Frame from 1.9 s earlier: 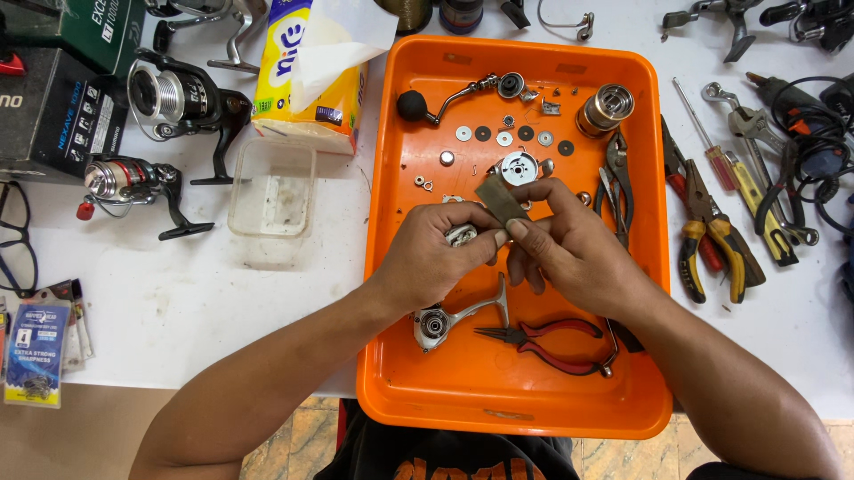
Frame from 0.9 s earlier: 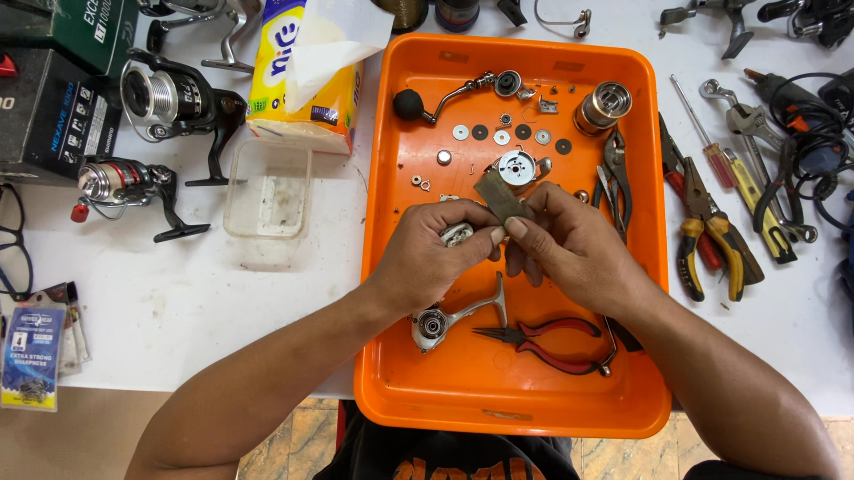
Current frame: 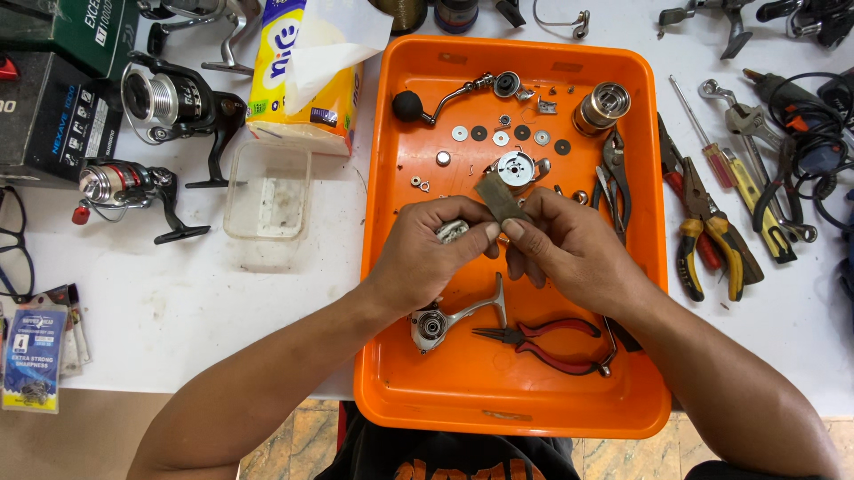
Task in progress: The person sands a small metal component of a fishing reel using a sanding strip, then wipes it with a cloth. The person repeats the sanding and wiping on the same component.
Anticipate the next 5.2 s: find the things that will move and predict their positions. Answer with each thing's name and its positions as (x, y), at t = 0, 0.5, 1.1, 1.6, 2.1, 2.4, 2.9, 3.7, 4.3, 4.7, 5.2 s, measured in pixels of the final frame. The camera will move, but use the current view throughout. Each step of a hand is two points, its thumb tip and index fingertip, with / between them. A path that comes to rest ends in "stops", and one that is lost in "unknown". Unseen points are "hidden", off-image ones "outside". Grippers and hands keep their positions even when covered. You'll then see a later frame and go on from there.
dark olive sanding strip: (500, 201) (530, 173) (508, 205) (500, 216) (520, 192) (516, 207) (524, 200) stops
right hand: (506, 224)/(511, 245) (540, 194)/(525, 202) (511, 225)/(512, 225) (508, 234)/(508, 235) (531, 201)/(521, 203) (507, 229)/(512, 215) (505, 221)/(509, 222) (504, 222)/(517, 226) (512, 226)/(518, 228) stops

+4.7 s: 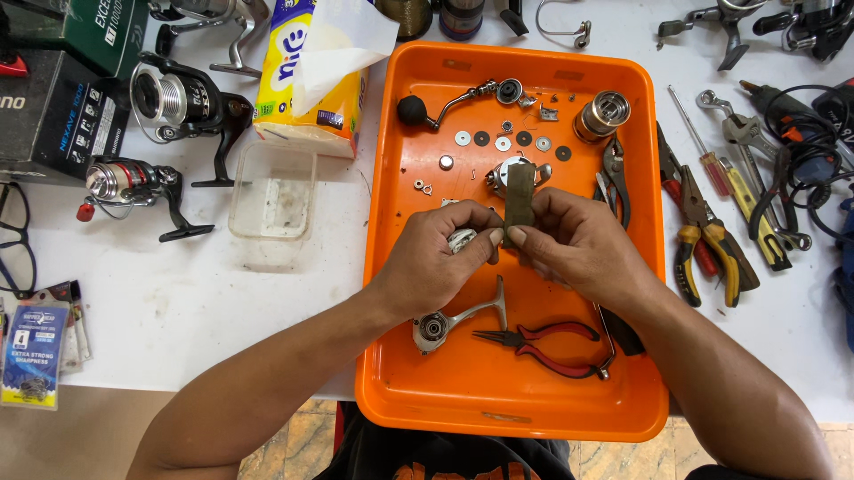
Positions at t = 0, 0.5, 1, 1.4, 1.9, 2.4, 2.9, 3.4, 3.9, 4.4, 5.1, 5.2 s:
dark olive sanding strip: (519, 203) (520, 203) (520, 204) (559, 171) (522, 204) (521, 206) (521, 207) (517, 214) (515, 220) (517, 213) (518, 206) (519, 205)
right hand: (510, 232)/(519, 237) (513, 232)/(518, 235) (514, 234)/(517, 237) (550, 196)/(549, 199) (512, 232)/(527, 240) (514, 234)/(529, 242) (513, 235)/(531, 243) (512, 239)/(531, 247) (507, 247)/(527, 253) (510, 239)/(530, 245) (510, 234)/(522, 239) (509, 231)/(524, 240)

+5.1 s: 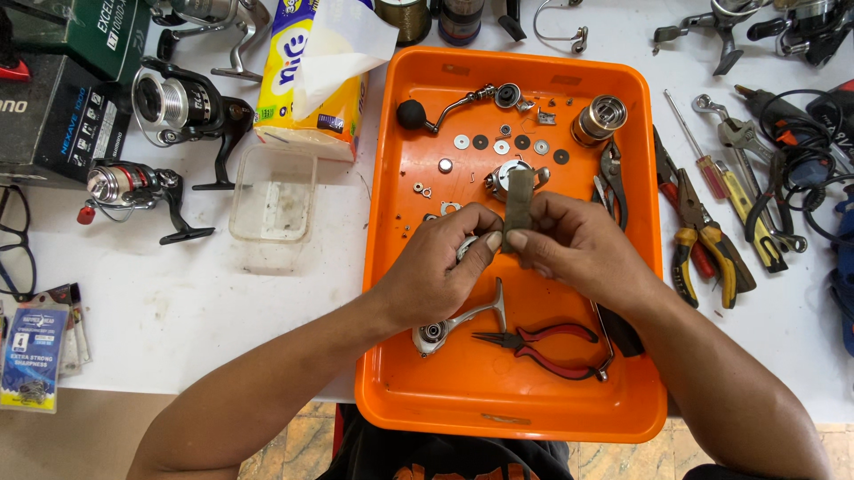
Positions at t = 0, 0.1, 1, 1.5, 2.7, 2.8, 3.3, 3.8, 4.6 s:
right hand: (510, 235)/(522, 241) (509, 232)/(524, 242) (512, 232)/(507, 232) (514, 231)/(514, 229) (511, 232)/(508, 228) (514, 230)/(511, 226) (515, 231)/(508, 227) stops

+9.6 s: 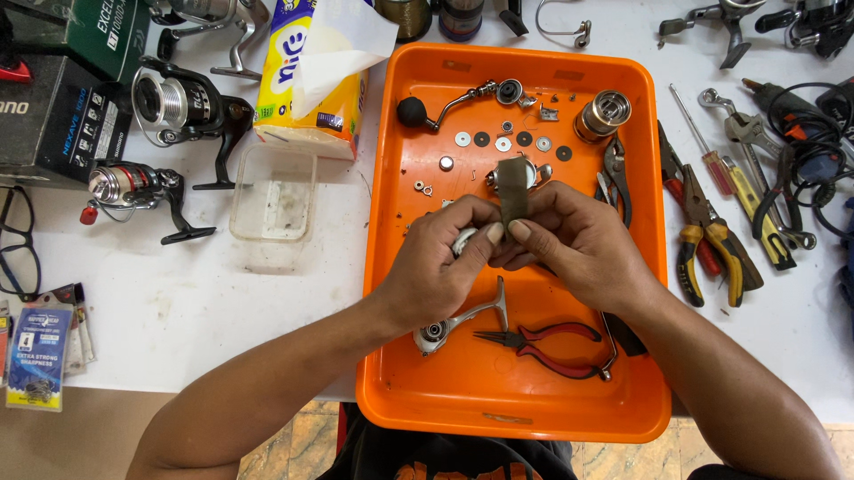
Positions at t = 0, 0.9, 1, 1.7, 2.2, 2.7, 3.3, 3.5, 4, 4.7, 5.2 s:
dark olive sanding strip: (512, 196) (509, 193) (517, 196) (511, 208) (490, 276) stops
crumpled stained white cloth: (463, 241) (467, 245) (463, 240) (449, 235) (462, 249) (465, 254) (436, 242) (425, 252) (395, 161) (381, 155) (388, 158)
small thin metal ring: hidden hidden hidden (489, 216) (508, 236) (508, 242) (463, 190) (463, 190) (463, 190) hidden hidden
left hand: (492, 225)/(503, 240) (496, 228)/(507, 240) (492, 225)/(506, 237) (481, 222)/(484, 229) (499, 237)/(497, 242) (500, 242)/(502, 247) (444, 192)/(456, 196) (436, 202)/(448, 220) (398, 167)/(395, 122) (393, 162)/(378, 107) (396, 163)/(385, 113)
right hand: (514, 226)/(508, 225) (513, 228)/(509, 229) (512, 227)/(506, 225) (521, 217)/(520, 234) (520, 238)/(510, 227) (523, 233)/(511, 235) (557, 200)/(554, 199) (555, 205)/(549, 206) (487, 191)/(475, 180) (451, 183)/(462, 176) (459, 191)/(462, 178)

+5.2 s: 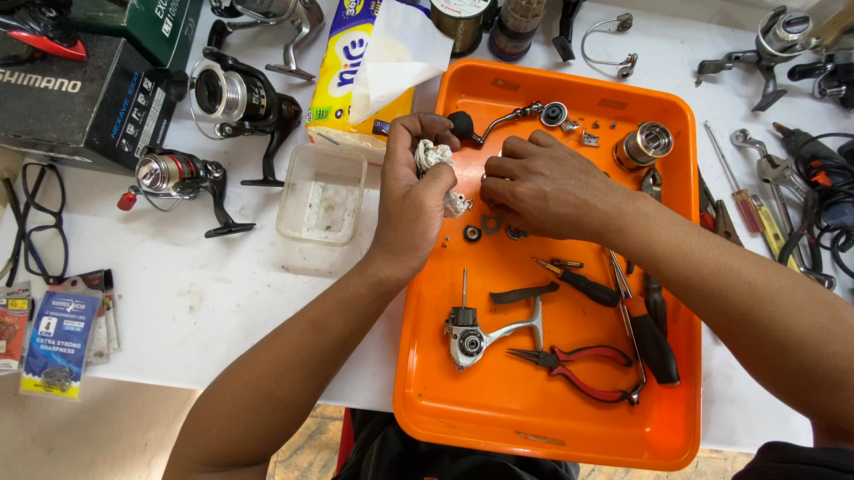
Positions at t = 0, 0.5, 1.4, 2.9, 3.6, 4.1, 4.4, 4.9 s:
crumpled stained white cloth: (439, 171) (453, 170) (559, 241) (551, 269) (557, 262) (555, 271) (554, 277) (555, 268)
left hand: (446, 175)/(442, 126) (457, 182)/(456, 130) (555, 237)/(551, 214) (562, 256)/(562, 261) (553, 252)/(563, 240) (559, 256)/(568, 241) (563, 259)/(573, 246) (555, 256)/(566, 242)
right hand: (494, 207)/(499, 195) (500, 190)/(509, 184) (579, 259)/(586, 251) (576, 276)/(568, 252) (578, 262)/(578, 253) (581, 253)/(582, 244) (578, 256)/(577, 250) (598, 245)/(592, 242)

